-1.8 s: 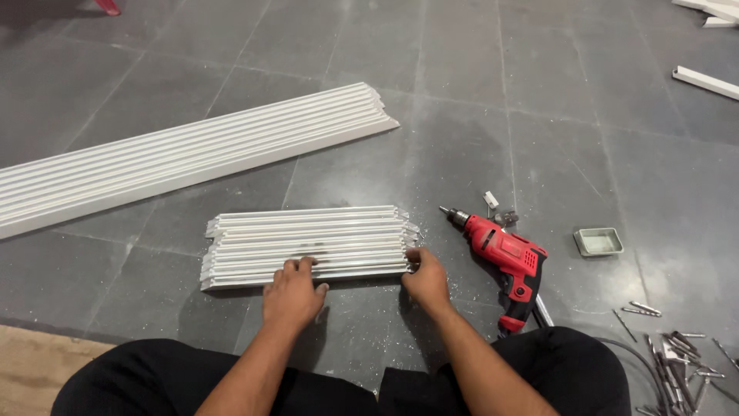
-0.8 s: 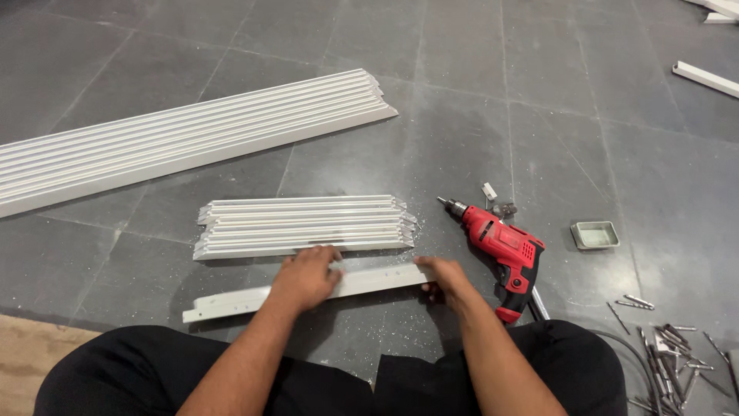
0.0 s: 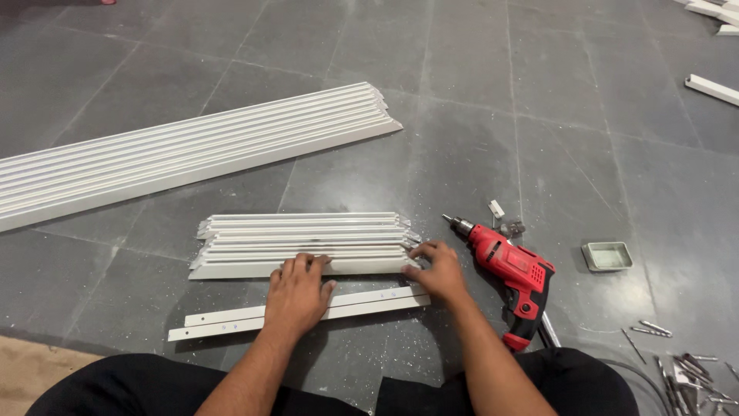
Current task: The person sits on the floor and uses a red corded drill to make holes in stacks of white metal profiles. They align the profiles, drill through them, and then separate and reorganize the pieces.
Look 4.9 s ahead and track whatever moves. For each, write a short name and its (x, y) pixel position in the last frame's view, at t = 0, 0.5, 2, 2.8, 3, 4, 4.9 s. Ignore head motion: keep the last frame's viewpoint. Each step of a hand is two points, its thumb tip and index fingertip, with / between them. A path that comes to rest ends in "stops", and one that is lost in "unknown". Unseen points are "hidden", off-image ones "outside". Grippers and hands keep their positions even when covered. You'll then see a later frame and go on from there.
red corded drill: (510, 262) (510, 262) (510, 262) (510, 262) (510, 262) (510, 262) (536, 181)
pair of short white metal profiles: (300, 313) (300, 313) (300, 313) (300, 313) (300, 313) (309, 293) (303, 291)
pair of short white metal profiles: (303, 263) (307, 269) (314, 276) (314, 276) (314, 276) (315, 272) (306, 273)
pair of short white metal profiles: (306, 240) (306, 240) (321, 229) (310, 248) (311, 246) (316, 254) (305, 254)
pair of short white metal profiles: (304, 222) (304, 222) (304, 222) (301, 195) (316, 198) (319, 235) (308, 235)
left hand: (335, 286)/(324, 256) (334, 281)/(334, 251) (338, 261)/(331, 220) (330, 243)/(326, 234) (335, 226)/(327, 193) (374, 252)/(353, 210) (378, 296)/(380, 244)
right hand: (407, 271)/(413, 254) (420, 258)/(419, 263) (424, 230)/(421, 236) (378, 210)/(380, 204) (392, 209)/(391, 218) (468, 242)/(495, 222) (552, 224)/(538, 199)

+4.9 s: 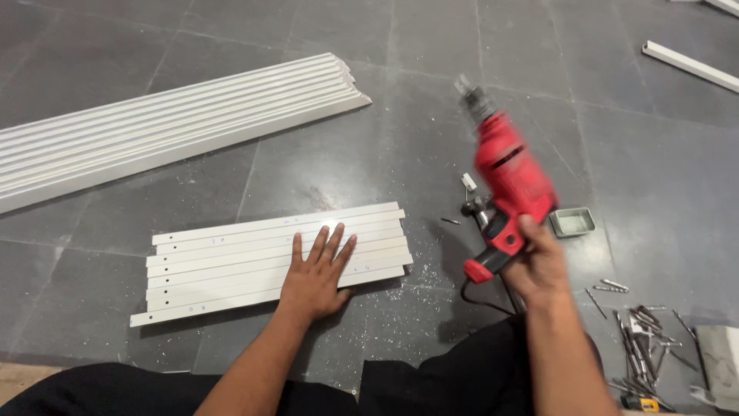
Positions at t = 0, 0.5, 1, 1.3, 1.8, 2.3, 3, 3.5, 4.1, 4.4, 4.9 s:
red corded drill: (512, 176) (468, 208) (464, 267) (467, 270) (440, 259) (429, 259) (424, 260) (430, 260) (432, 259) (455, 234) (457, 244)
right hand: (527, 220)/(512, 193) (470, 244)/(467, 188) (473, 296)/(458, 242) (476, 300)/(459, 243) (445, 290)/(430, 236) (442, 277)/(406, 239) (445, 257)/(399, 246) (460, 263)/(405, 245) (460, 269)/(403, 242) (479, 259)/(441, 211) (468, 270)/(440, 222)

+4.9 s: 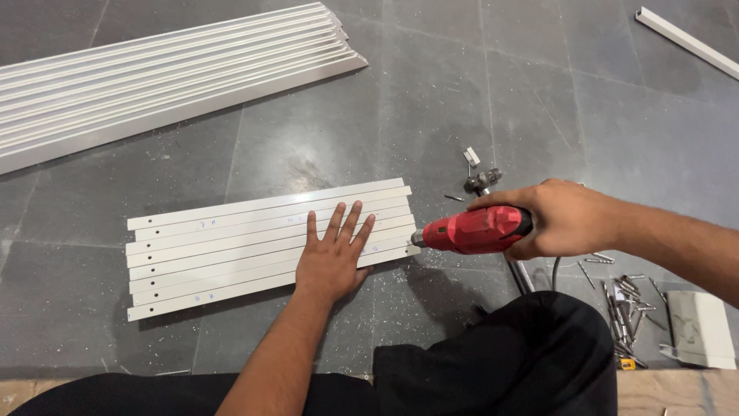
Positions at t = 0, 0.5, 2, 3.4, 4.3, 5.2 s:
red corded drill: (483, 230) (463, 227) (472, 203) (448, 209) (443, 215) (466, 191)
right hand: (507, 263)/(470, 208) (506, 254)/(458, 207) (506, 235)/(460, 179) (489, 217)/(431, 191) (478, 216)/(419, 204) (499, 221)/(462, 169)

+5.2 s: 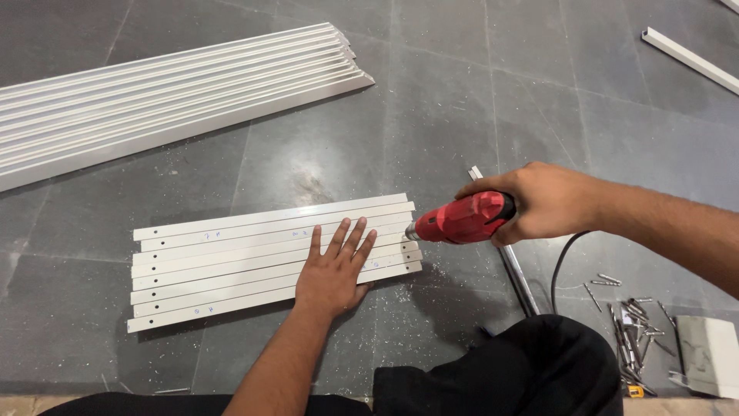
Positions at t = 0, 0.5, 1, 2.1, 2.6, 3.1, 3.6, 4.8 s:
red corded drill: (468, 218) (466, 217) (448, 219) (460, 210) (468, 203) (466, 203) (457, 201) (434, 205)
left hand: (373, 286)/(374, 233) (372, 288)/(375, 234) (369, 287)/(374, 232) (372, 287)/(374, 233) (360, 200)/(344, 183) (356, 189)/(335, 201) stops
right hand: (500, 250)/(463, 196) (496, 250)/(456, 197) (489, 232)/(435, 203) (501, 235)/(450, 194) (500, 231)/(464, 185) (497, 231)/(460, 187) (483, 230)/(448, 184) (470, 208)/(418, 190)

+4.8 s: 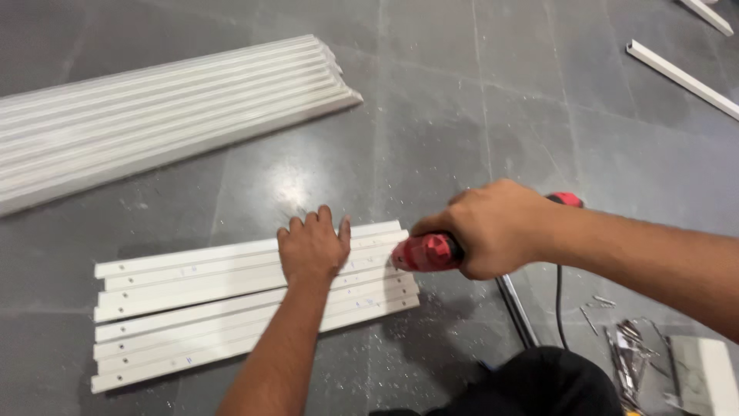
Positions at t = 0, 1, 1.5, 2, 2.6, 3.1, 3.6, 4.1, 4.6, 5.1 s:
red corded drill: (434, 251) (456, 226) (456, 224) (459, 227) (442, 228) (435, 227) (431, 235) (460, 222) stops
right hand: (476, 259)/(416, 231) (489, 257)/(457, 203) (490, 260)/(455, 202) (477, 266)/(453, 203) (470, 266)/(444, 207) (477, 260)/(437, 208) (470, 258)/(427, 216) (489, 261)/(457, 198) stops

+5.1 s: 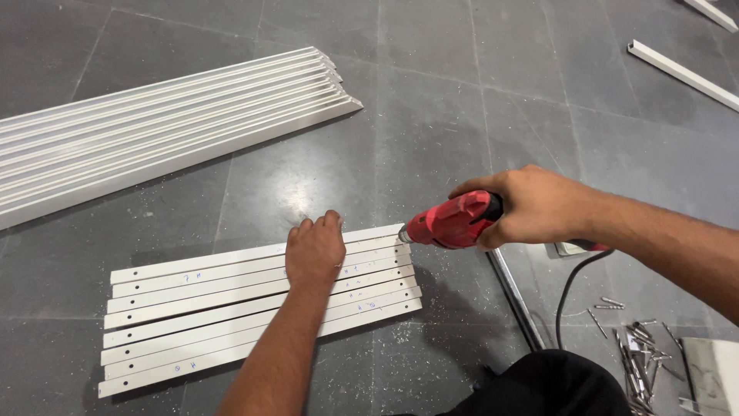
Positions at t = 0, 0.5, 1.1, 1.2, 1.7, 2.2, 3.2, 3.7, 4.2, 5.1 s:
red corded drill: (460, 221) (457, 221) (442, 218) (438, 217) (433, 216) (429, 216) (434, 222) (457, 204) stops
left hand: (341, 222)/(333, 228) (340, 222)/(332, 227) (338, 224)/(333, 227) (339, 223)/(333, 227) (340, 224)/(333, 228) (337, 225)/(332, 227) (337, 226)/(330, 230) (355, 231)/(336, 235) stops
right hand: (484, 254)/(456, 199) (478, 254)/(454, 199) (462, 247)/(444, 199) (462, 249)/(444, 203) (462, 248)/(438, 206) (465, 247)/(435, 203) (462, 254)/(436, 203) (468, 231)/(456, 184) stops

